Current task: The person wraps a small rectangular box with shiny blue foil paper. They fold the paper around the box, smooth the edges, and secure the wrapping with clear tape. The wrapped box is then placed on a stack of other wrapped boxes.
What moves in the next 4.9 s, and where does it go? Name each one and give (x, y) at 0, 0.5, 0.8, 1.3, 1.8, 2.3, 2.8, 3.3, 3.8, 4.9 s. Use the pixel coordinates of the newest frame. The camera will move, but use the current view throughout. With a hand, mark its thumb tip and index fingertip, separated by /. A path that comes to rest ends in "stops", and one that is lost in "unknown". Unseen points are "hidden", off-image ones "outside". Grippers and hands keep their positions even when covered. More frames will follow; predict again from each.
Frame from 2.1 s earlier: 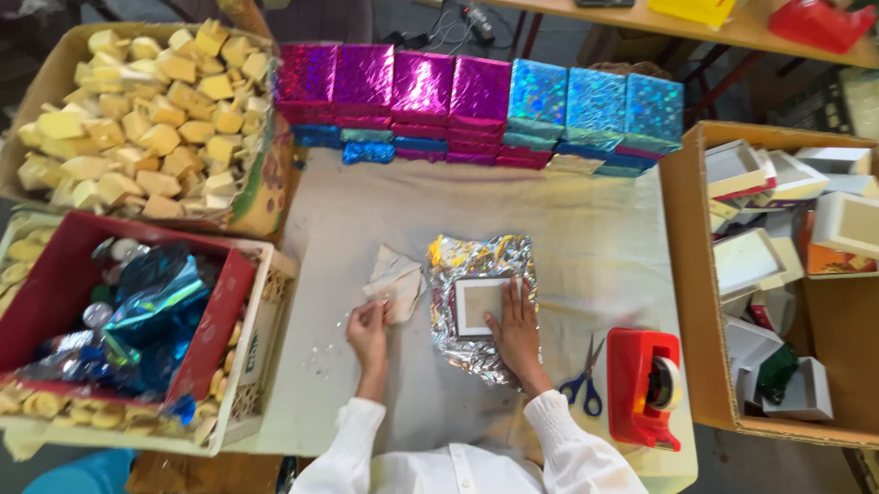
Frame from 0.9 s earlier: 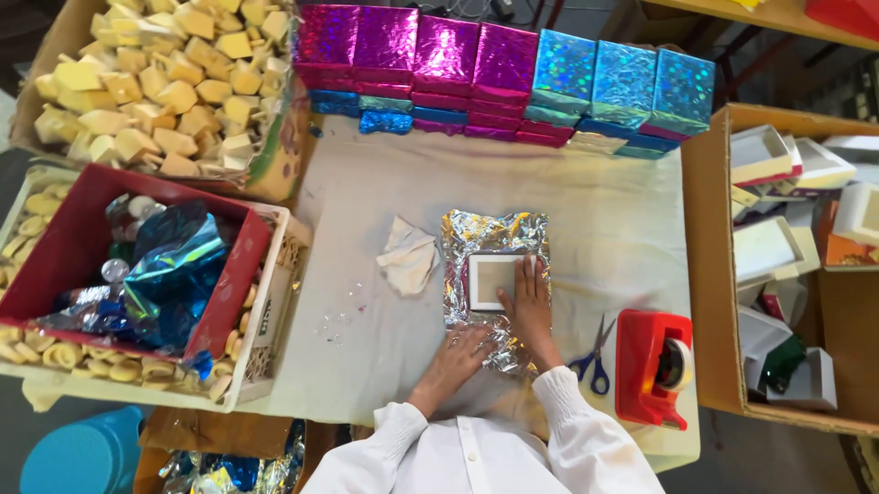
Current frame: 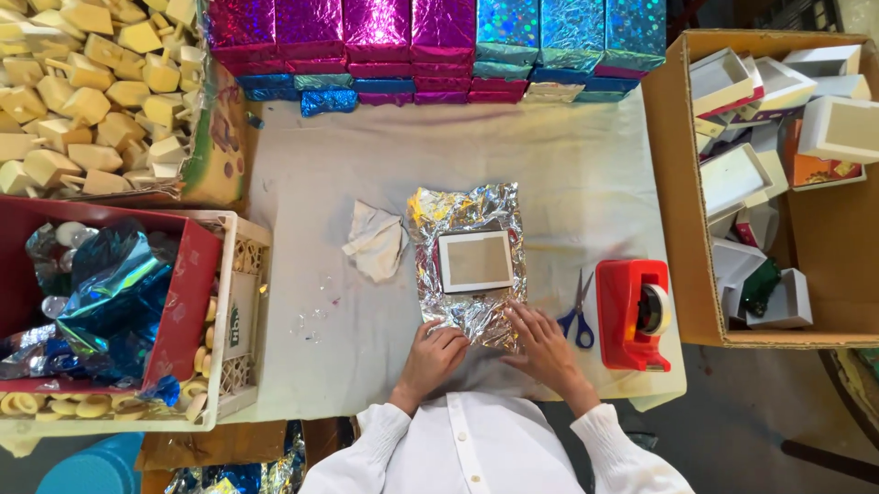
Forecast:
blue and silver foil wrapping sheet: (468, 263) (470, 260) (468, 252) (467, 252) (468, 249) (469, 249) (472, 246) (469, 246) stops
left hand: (465, 349)/(464, 343) (468, 344)/(468, 337) (481, 320)/(477, 312) (479, 303)/(475, 296) (480, 309)/(481, 304) (480, 306)/(479, 301) (482, 304)/(473, 270) (477, 304)/(465, 272) (482, 305)/(471, 276) (480, 300)/(476, 300)
right hand: (501, 359)/(510, 309) (492, 343)/(485, 330) (496, 322)/(493, 310) (494, 304)/(492, 300) (495, 300)/(493, 301) (490, 314)/(491, 287) (508, 292)/(506, 278) (550, 326)/(554, 316) (482, 307)/(483, 297) (491, 307)/(491, 298)

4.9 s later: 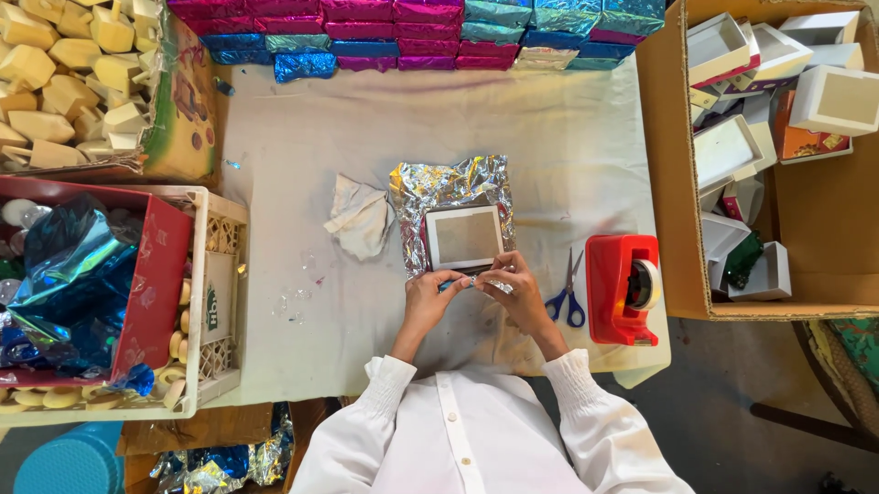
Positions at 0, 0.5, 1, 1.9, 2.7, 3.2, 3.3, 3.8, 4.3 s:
blue and silver foil wrapping sheet: (453, 222) (455, 223) (457, 222) (454, 222) (455, 223) (452, 209) (464, 209) (447, 205) (458, 213)
left hand: (468, 280)/(463, 279) (467, 280)/(463, 280) (469, 279)/(466, 279) (467, 280)/(465, 281) (460, 283)/(459, 272) (379, 289)/(376, 284) (305, 306)/(304, 304) (304, 323)/(281, 313) (274, 328)/(270, 320)
right hand: (479, 287)/(479, 278) (471, 290)/(482, 286) (478, 283)/(482, 278) (492, 283)/(496, 278) (509, 285)/(507, 281) (487, 288)/(489, 271) (498, 285)/(499, 270) (494, 285)/(494, 274) (506, 290)/(507, 281)

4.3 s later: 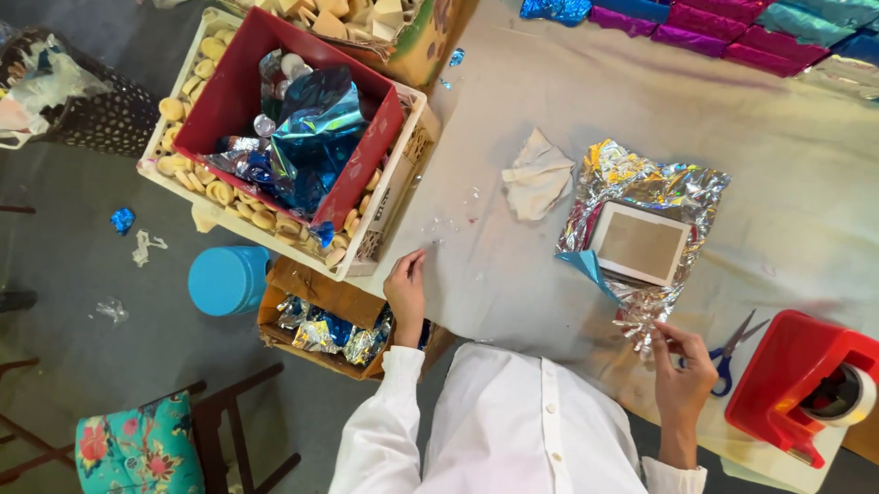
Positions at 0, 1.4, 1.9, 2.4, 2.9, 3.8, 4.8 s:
blue and silver foil wrapping sheet: (640, 233) (626, 234) (619, 245) (620, 249) (621, 251) (629, 261) (624, 270)
small white rectangular box: (639, 244) (639, 224) (642, 240) (646, 247) (649, 243) (646, 251) hidden
left hand: (420, 258)/(420, 250) (617, 275)/(626, 240) (629, 267)/(625, 238) (631, 267)/(624, 244) (630, 258)/(628, 244) (636, 207)/(628, 205) (616, 287)/(630, 267)
right hand: (654, 334)/(661, 325) (606, 304)/(652, 272) (608, 305)/(649, 276) (606, 305)/(634, 277) (606, 306)/(623, 273) stops

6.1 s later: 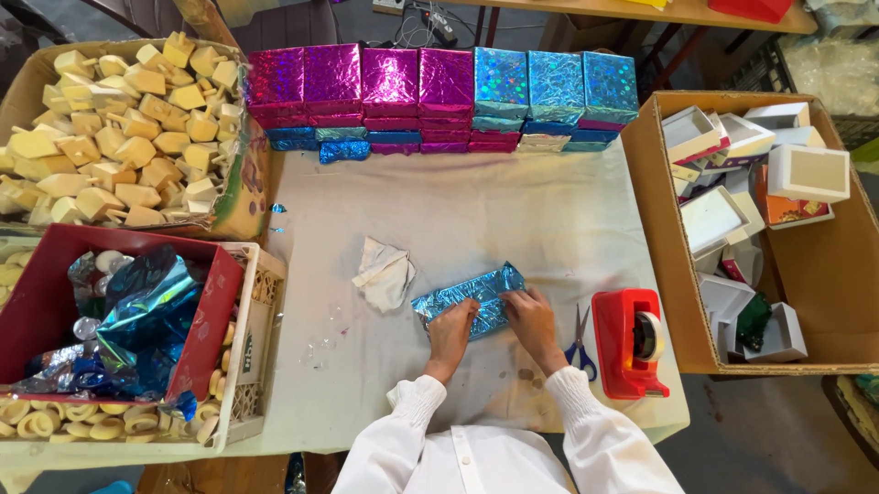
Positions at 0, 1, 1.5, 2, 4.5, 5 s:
blue and silver foil wrapping sheet: (470, 302) (468, 299) (470, 306) (469, 304) (486, 292) (486, 293)
left hand: (476, 310)/(477, 306) (475, 310)/(475, 309) (427, 312)/(425, 311) (452, 300)/(419, 297) (485, 306)/(491, 288) (487, 305)/(490, 289)
right hand: (508, 304)/(502, 296) (493, 316)/(477, 291) (494, 317)/(480, 295) (494, 319)/(483, 297) unknown

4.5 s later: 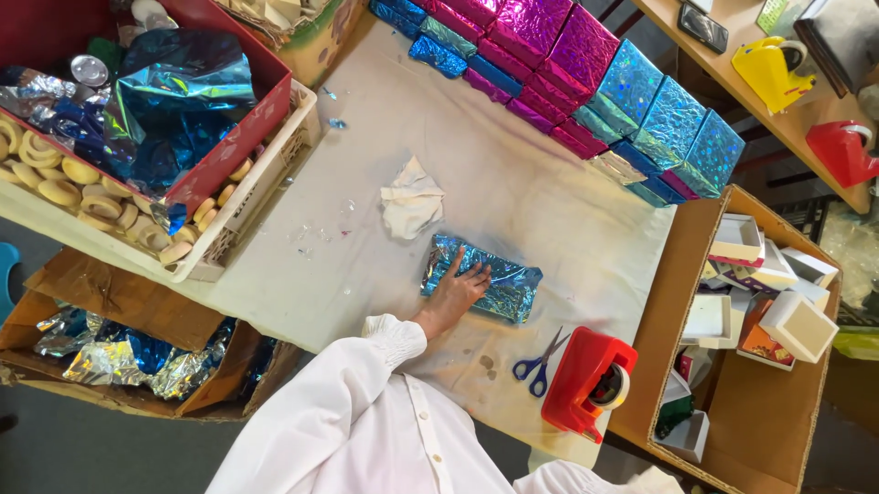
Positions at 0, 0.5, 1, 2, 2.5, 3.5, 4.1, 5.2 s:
left hand: (472, 290)/(487, 277) (475, 291)/(486, 278) (481, 294)/(489, 279) (472, 301)/(481, 285) (469, 300)/(480, 287) (429, 265)/(414, 238) (464, 280)/(475, 257) (462, 302)/(482, 290)

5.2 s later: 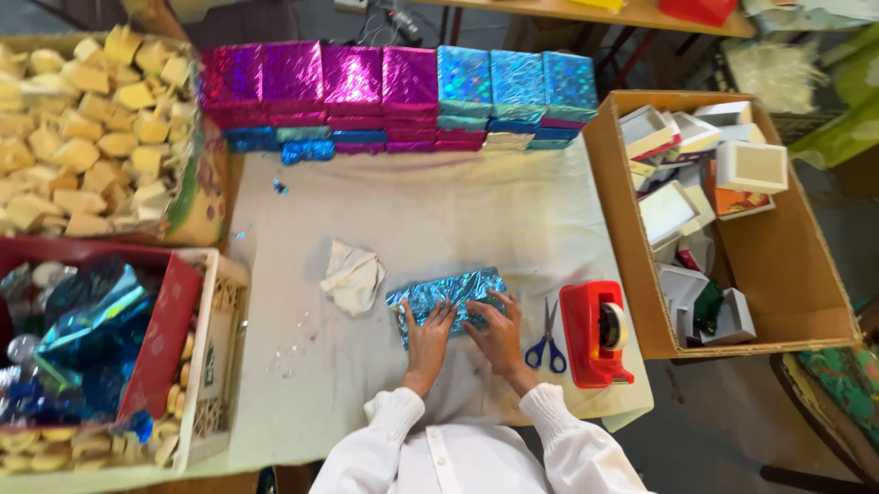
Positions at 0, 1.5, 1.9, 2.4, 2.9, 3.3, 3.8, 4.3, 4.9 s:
piece of clear tape: hidden (628, 361) (627, 386) (623, 392) (543, 355) (476, 325) (465, 312) stops
right hand: (466, 321)/(473, 300) (630, 372)/(629, 365) (630, 388)/(649, 381) (619, 395)/(635, 393) (551, 486)/(560, 480) (474, 328)/(486, 322) (461, 309)/(475, 308) stops

